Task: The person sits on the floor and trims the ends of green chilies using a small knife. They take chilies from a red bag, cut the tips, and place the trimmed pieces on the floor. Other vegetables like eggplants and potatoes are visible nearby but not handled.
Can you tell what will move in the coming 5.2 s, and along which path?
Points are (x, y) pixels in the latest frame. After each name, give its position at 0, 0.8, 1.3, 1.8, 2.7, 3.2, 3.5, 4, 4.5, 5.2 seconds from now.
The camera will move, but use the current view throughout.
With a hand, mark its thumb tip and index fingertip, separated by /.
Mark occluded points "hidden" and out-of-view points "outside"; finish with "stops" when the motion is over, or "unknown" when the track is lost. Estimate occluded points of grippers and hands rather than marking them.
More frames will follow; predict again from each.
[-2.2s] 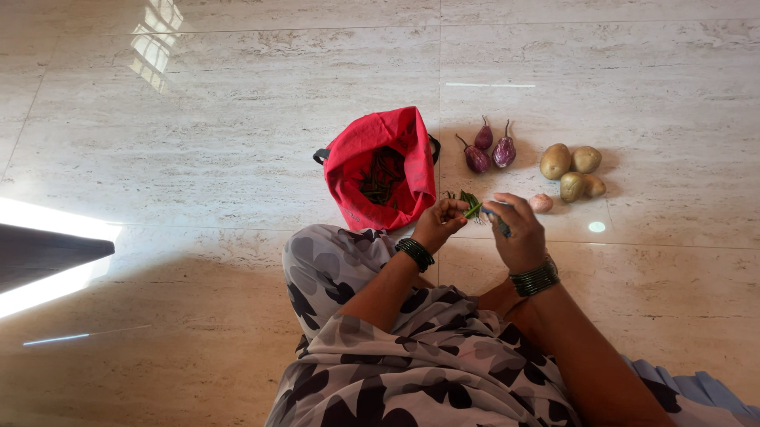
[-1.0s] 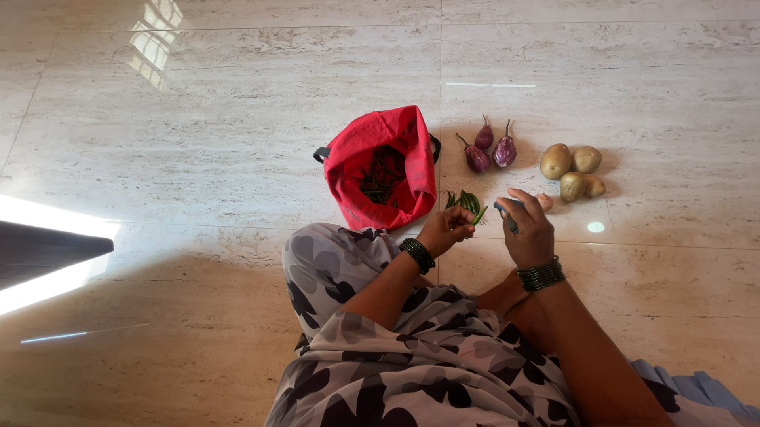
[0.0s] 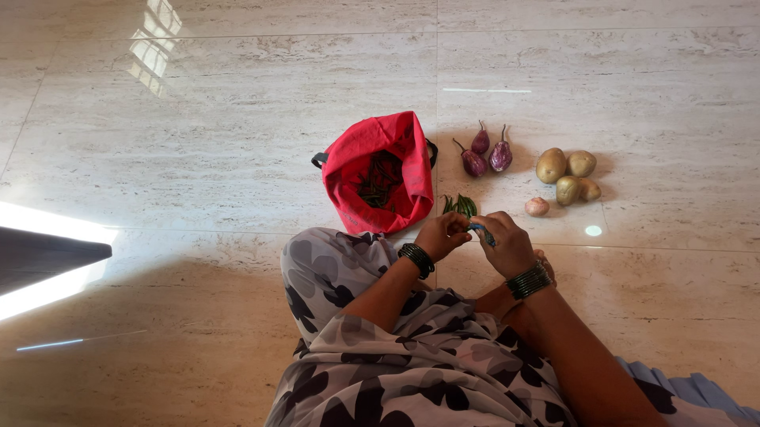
small blue-handled knife: (483, 232) (502, 227) (551, 215) (557, 209) (558, 211) (561, 209) (557, 210) (556, 208) (554, 208) (507, 214)
green chili: (468, 228) (470, 227) (455, 200) hidden hidden hidden hidden hidden hidden hidden
left hand: (470, 238)/(465, 225) (463, 234)/(461, 233) (457, 201)/(448, 199) (386, 176)/(387, 171) (382, 180)/(379, 181) (380, 181)/(376, 175) (399, 177)/(405, 166) (391, 179)/(389, 172) (392, 165)/(379, 164) (456, 203)/(461, 207)
right hand: (478, 232)/(475, 217) (499, 224)/(494, 214) (544, 212)/(546, 201) (549, 207)/(552, 195) (549, 208)/(552, 198) (550, 206)/(552, 195) (548, 207)/(550, 196) (546, 205)/(548, 195) (545, 205)/(545, 195) (497, 208)/(497, 195)

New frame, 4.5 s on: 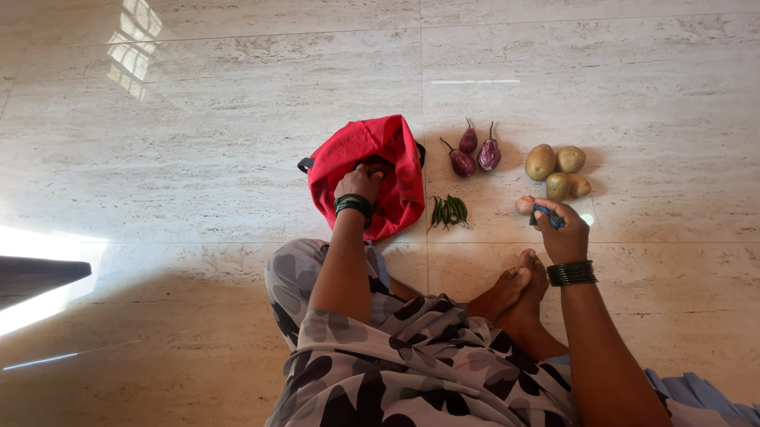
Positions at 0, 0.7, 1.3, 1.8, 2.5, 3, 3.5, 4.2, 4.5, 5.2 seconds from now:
small blue-handled knife: (547, 215) (499, 227) (476, 245) (491, 234) (473, 244) (494, 233) (472, 246) (495, 240) (474, 248) (491, 241)
small purple eggplant: hidden (464, 220) (461, 233) (468, 237) (455, 231) (469, 233) (456, 236) (469, 240) (458, 233) (467, 235)
left hand: (380, 174)/(367, 173) (447, 213)/(453, 216) (454, 223)/(455, 228) (458, 230)/(460, 224) (448, 214)/(450, 219) (454, 224)/(456, 223) (451, 218)/(460, 234) (457, 228)/(459, 231) (448, 219)/(459, 237) (458, 231)/(455, 226)
right hand: (537, 212)/(538, 202) (488, 221)/(488, 208) (465, 236)/(465, 219) (477, 225)/(468, 215) (461, 243)/(458, 224) (479, 223)/(470, 213) (462, 243)/(461, 224) (478, 228)/(471, 218) (464, 244)/(464, 224) (475, 230)/(471, 218)

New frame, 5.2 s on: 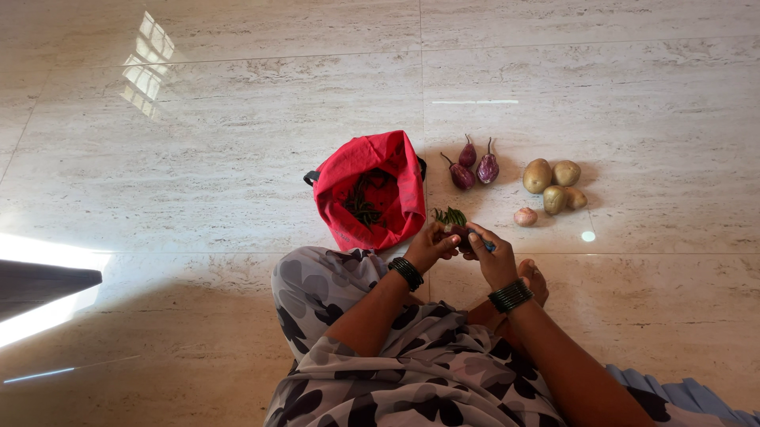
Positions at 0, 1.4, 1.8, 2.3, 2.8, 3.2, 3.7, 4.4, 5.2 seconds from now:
small blue-handled knife: (487, 244) (481, 243) (479, 242) (470, 248) (482, 240) (473, 246) (486, 244) (496, 187) (508, 193)
small purple eggplant: (464, 240) (460, 247) (458, 242) (453, 243) (462, 238) (456, 240) (464, 242) (483, 179) (475, 162)
left hand: (455, 236)/(453, 232) (458, 235)/(454, 242) (453, 232)/(449, 233) (451, 229)/(451, 237) (455, 229)/(452, 227) (449, 228)/(452, 237) (455, 241)/(459, 225) (397, 184)/(394, 189) (391, 186)/(386, 174)
right hand: (471, 234)/(467, 223) (468, 238)/(467, 231) (466, 242)/(465, 230) (461, 245)/(462, 228) (468, 239)/(466, 225) (462, 242)/(464, 226) (470, 239)/(465, 231) (488, 190)/(491, 174) (502, 194)/(501, 180)

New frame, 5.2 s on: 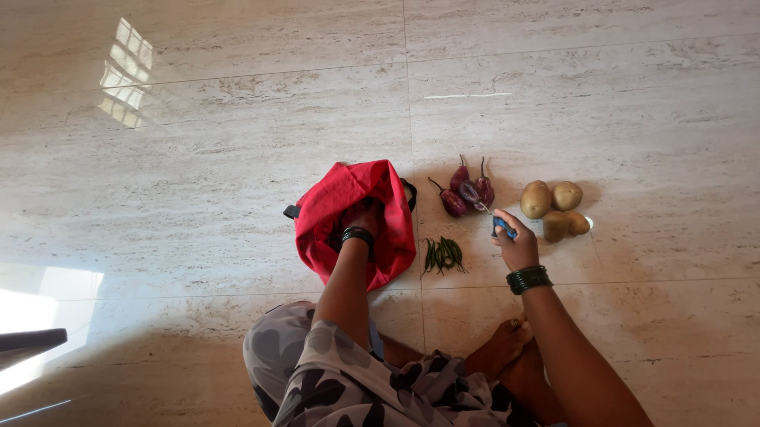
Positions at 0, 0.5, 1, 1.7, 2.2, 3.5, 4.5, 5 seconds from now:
small blue-handled knife: (503, 227) (525, 250) (531, 250) (538, 248) (535, 250) (479, 273) (495, 260) (469, 275)
left hand: (378, 213)/(372, 199) (361, 233)/(356, 214) (354, 238)/(349, 228) (349, 234)/(348, 231) (346, 233)/(347, 234) (457, 284)/(456, 273) (450, 274)/(456, 263) (447, 270)/(455, 259)
right hand: (497, 228)/(495, 211) (519, 248)/(518, 235) (525, 248)/(524, 234) (530, 248)/(529, 234) (527, 250)/(527, 235) (468, 270)/(467, 257) (485, 257)/(485, 244) (464, 271)/(460, 257)

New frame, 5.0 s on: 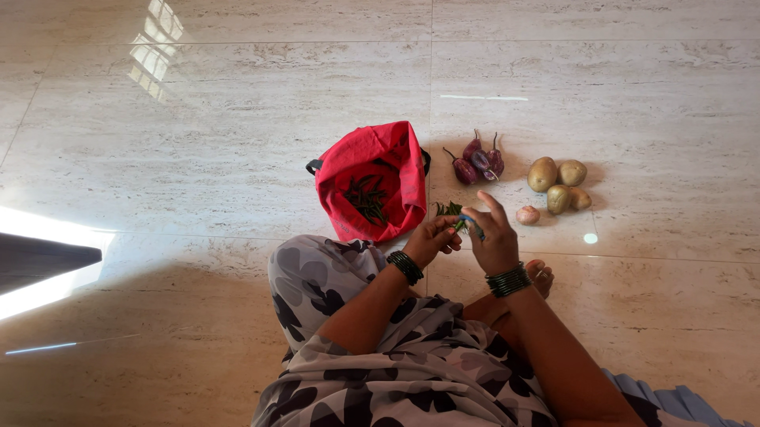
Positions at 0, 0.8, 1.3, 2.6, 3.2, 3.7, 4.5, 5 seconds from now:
small blue-handled knife: (473, 225) (477, 224) (460, 236) (486, 224) (476, 229) (462, 235) (460, 236) (486, 224)
right hand: (469, 223)/(466, 208) (474, 222)/(470, 207) (456, 233)/(451, 217) (478, 223)/(475, 212) (471, 226)/(468, 216) (457, 233)/(453, 221) (457, 234)/(454, 222) (480, 220)/(477, 210)

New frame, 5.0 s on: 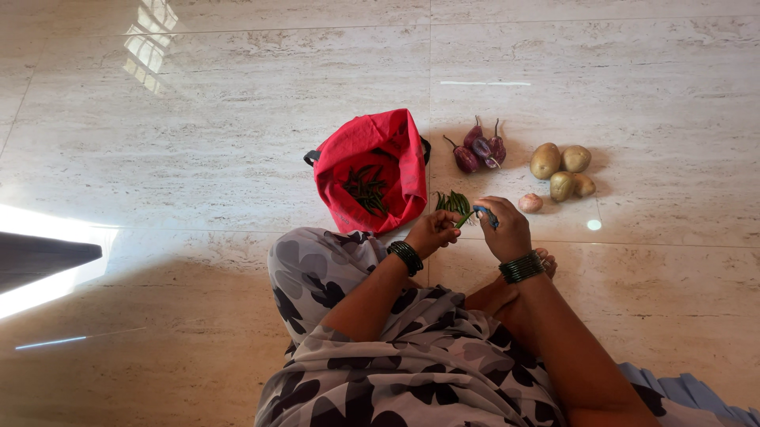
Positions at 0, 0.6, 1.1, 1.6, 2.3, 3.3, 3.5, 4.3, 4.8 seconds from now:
small blue-handled knife: (487, 215) (477, 219) (468, 225) (485, 222) (495, 212) (488, 217) (473, 222) (478, 228) (472, 232)
green chili: hidden hidden hidden hidden hidden (378, 160) (422, 182) (451, 227) (454, 234)
left hand: (459, 231)/(460, 220) (459, 234)/(461, 221) (454, 227)/(453, 222) (400, 181)/(398, 184) (379, 182)/(380, 186) (378, 169)/(374, 164) (421, 195)/(421, 187) (442, 235)/(449, 227) (444, 237)/(452, 233)
right hand: (481, 211)/(478, 201) (471, 217)/(468, 206) (462, 223)/(458, 211) (479, 223)/(479, 215) (488, 212)/(487, 202) (479, 215)/(476, 204) (464, 222)/(463, 209) (471, 226)/(468, 211) (469, 230)/(466, 214)

